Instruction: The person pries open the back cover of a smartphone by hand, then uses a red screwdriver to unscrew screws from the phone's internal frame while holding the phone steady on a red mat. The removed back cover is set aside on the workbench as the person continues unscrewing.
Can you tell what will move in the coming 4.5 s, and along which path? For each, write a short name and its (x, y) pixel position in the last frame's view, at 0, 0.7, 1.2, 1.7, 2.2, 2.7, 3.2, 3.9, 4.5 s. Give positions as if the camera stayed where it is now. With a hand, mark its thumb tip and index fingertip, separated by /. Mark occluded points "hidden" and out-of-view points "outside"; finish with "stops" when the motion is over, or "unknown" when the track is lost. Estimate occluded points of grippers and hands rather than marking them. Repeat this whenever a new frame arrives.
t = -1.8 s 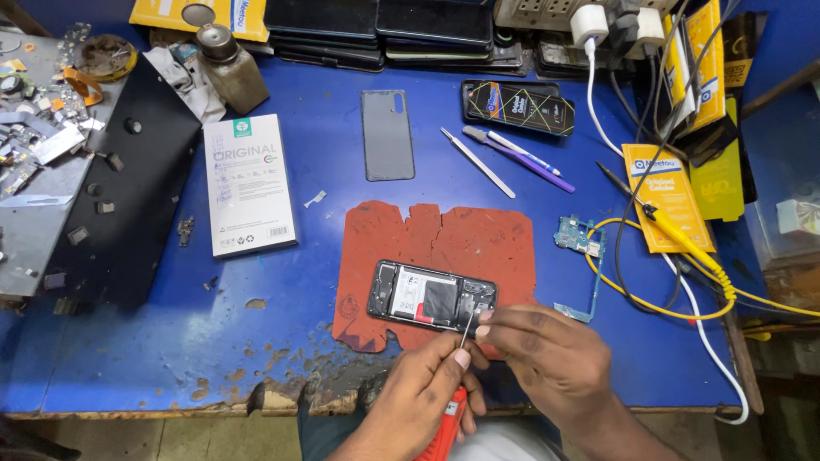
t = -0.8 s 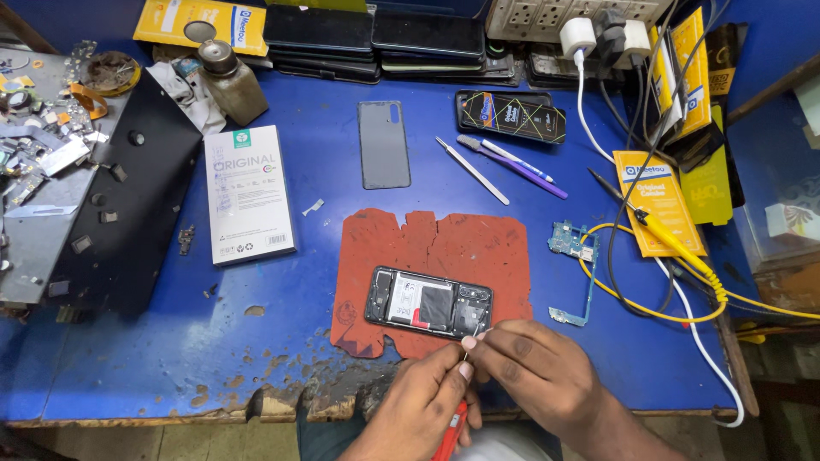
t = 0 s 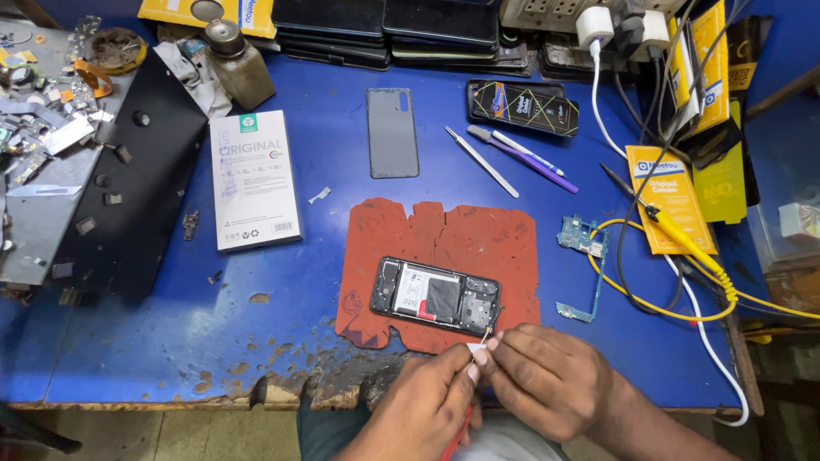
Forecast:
red screwdriver: (456, 441) (451, 427) (467, 424) (453, 404) (483, 391) (505, 411) (587, 365) (590, 338) (583, 319)
small white blade piece: (475, 348) (488, 340) (496, 334) (510, 260) stops
left hand: (474, 369)/(487, 378) (469, 387)/(474, 404) (468, 382)/(473, 398) (462, 339)/(482, 354) (429, 314)/(456, 334) (124, 287)/(167, 314) (299, 285)/(293, 267) (416, 312)/(402, 249) (414, 313)/(398, 251)
right hand: (493, 374)/(491, 358) (562, 280)/(568, 269) (523, 343)/(517, 330) (543, 288)/(526, 261) (479, 416)/(459, 354) (496, 437)/(480, 386) (585, 352)/(569, 334) (572, 350)/(582, 301) (571, 331)/(575, 287)

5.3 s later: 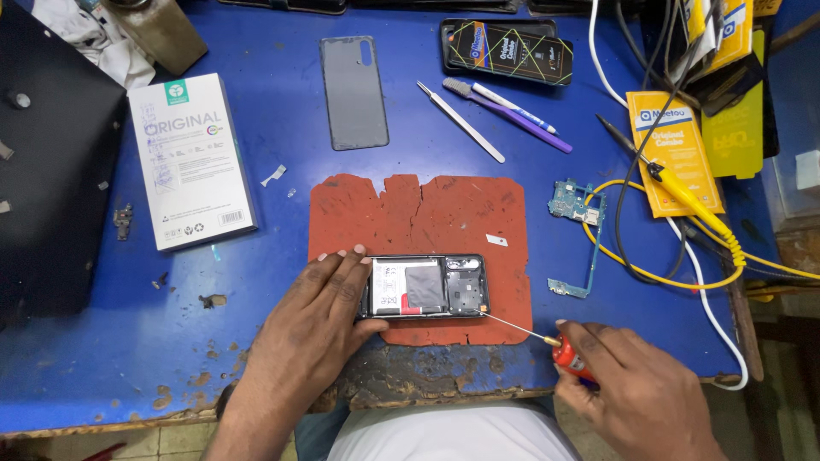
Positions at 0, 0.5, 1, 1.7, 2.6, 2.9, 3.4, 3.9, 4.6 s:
red screwdriver: (574, 362) (576, 372) (558, 372) (526, 372) (477, 365) (460, 366) (439, 365) (473, 352) (457, 386)
left hand: (383, 324)/(357, 261) (386, 329)/(360, 266) (387, 328)/(359, 265) (386, 326)/(358, 267) (376, 332)/(345, 265) (367, 331)/(341, 264) (358, 335)/(329, 258) (360, 348)/(323, 256) (338, 349)/(301, 278)
right hand: (553, 377)/(570, 327) (554, 379)/(578, 331) (541, 378)/(561, 332) (515, 380)/(531, 333) (469, 377)/(479, 325) (452, 378)/(462, 324) (434, 379)/(440, 325) (457, 370)/(459, 304) (451, 405)/(449, 338)

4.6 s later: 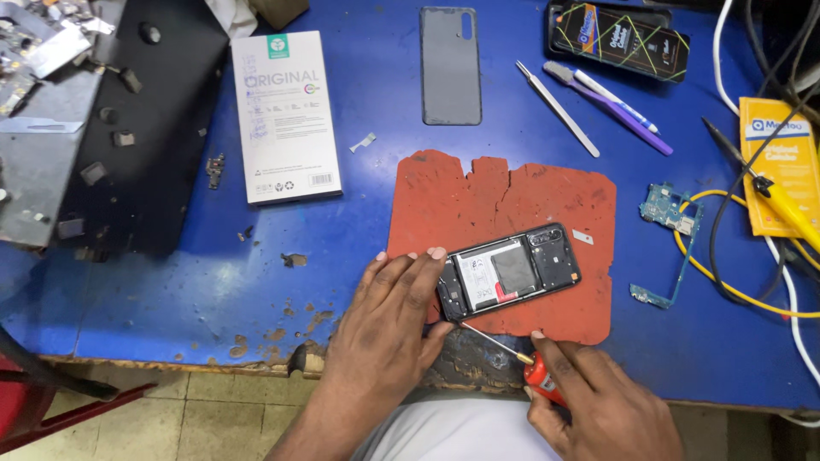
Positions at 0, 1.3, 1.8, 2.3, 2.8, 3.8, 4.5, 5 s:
red screwdriver: (546, 382) (502, 418) (506, 396) (489, 396) (493, 397) (490, 386) (602, 373) (624, 327)
opened black smartphone: (506, 271) (485, 271) (475, 260) (476, 259) (477, 260) (479, 261) (511, 272) (517, 275)
left hand: (447, 328)/(434, 253) (428, 334)/(407, 262) (427, 329)/(399, 248) (426, 325)/(399, 247) (427, 326)/(400, 248) (433, 325)/(397, 246) (468, 344)/(448, 260) (465, 340)/(452, 263)
right hand: (536, 399)/(543, 333) (490, 430)/(510, 366) (483, 405)/(507, 342) (472, 406)/(497, 346) (476, 408)/(500, 344) (480, 402)/(500, 344) (601, 388)/(598, 332) (628, 346)/(603, 292)

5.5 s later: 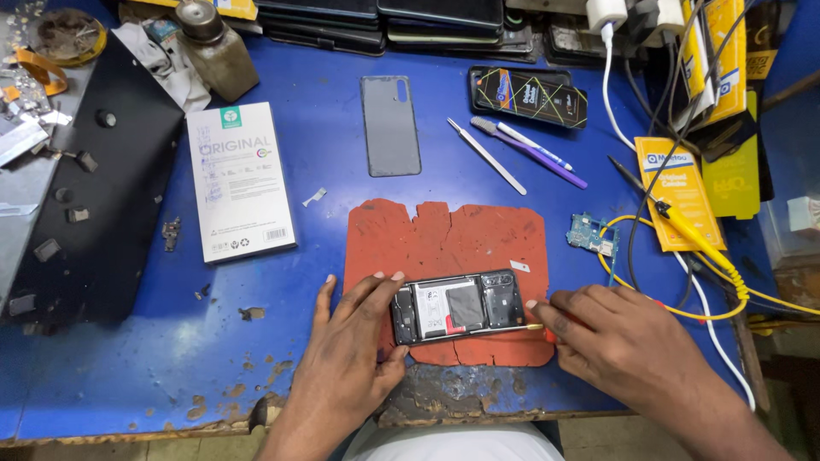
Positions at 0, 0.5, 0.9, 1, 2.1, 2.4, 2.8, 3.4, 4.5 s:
red screwdriver: (555, 333) (571, 332) (574, 335) (579, 338) (514, 348) (530, 343) (496, 356) (479, 405) (610, 371)
left hand: (404, 349)/(395, 274) (408, 352)/(396, 277) (408, 351)/(397, 274) (408, 348)/(397, 273) (391, 352)/(393, 279) (384, 351)/(390, 276) (385, 354)/(389, 277) (401, 358)/(389, 280) (416, 362)/(401, 296)
right hand: (560, 347)/(534, 304) (576, 354)/(554, 305) (580, 356)/(560, 311) (584, 358)/(566, 312) (529, 377)/(502, 315) (536, 371)/(518, 312) (504, 379)/(485, 320) (478, 420)/(476, 352) (585, 385)/(600, 331)

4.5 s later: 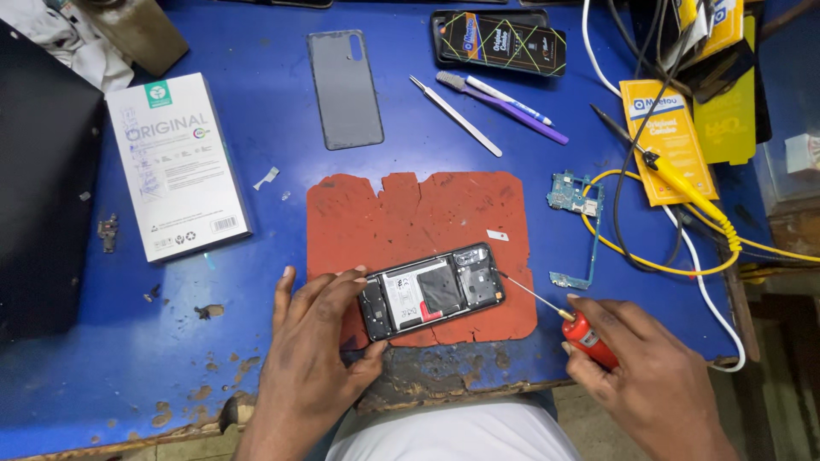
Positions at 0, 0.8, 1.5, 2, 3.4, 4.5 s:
red screwdriver: (589, 341) (602, 358) (610, 352) (609, 354) (608, 340) (599, 354)
opened black smartphone: (429, 292) (444, 290) stops
left hand: (382, 349)/(357, 282) (395, 346)/(371, 273) (397, 347)/(371, 275) (398, 347)/(373, 275) (393, 345)/(370, 277) (397, 348)/(374, 270)
right hand: (563, 357)/(578, 299) (582, 376)/(585, 320) (583, 368)/(591, 311) (583, 369)/(590, 312) (587, 359)/(590, 305) (575, 371)/(579, 315)

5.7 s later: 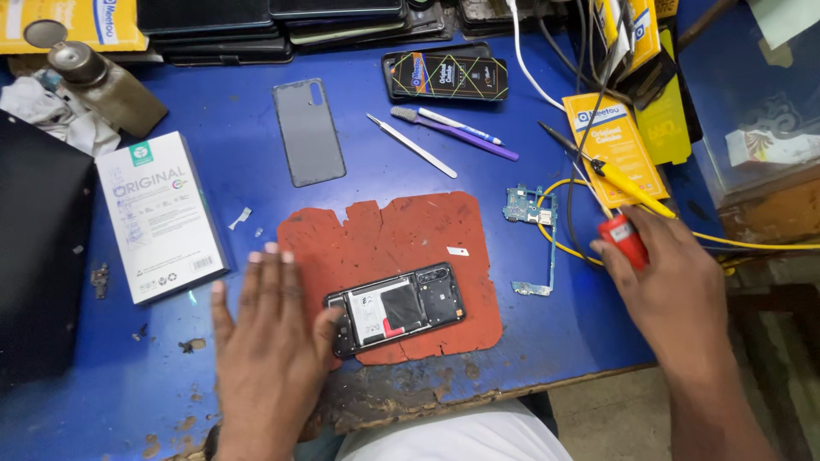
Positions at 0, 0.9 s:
red screwdriver: (624, 242) (572, 214)
opened black smartphone: (395, 310) (380, 301)
left hand: (339, 309)/(286, 256) (336, 345)/(320, 286)
right hand: (597, 248)/(631, 213) (490, 307)/(491, 297)

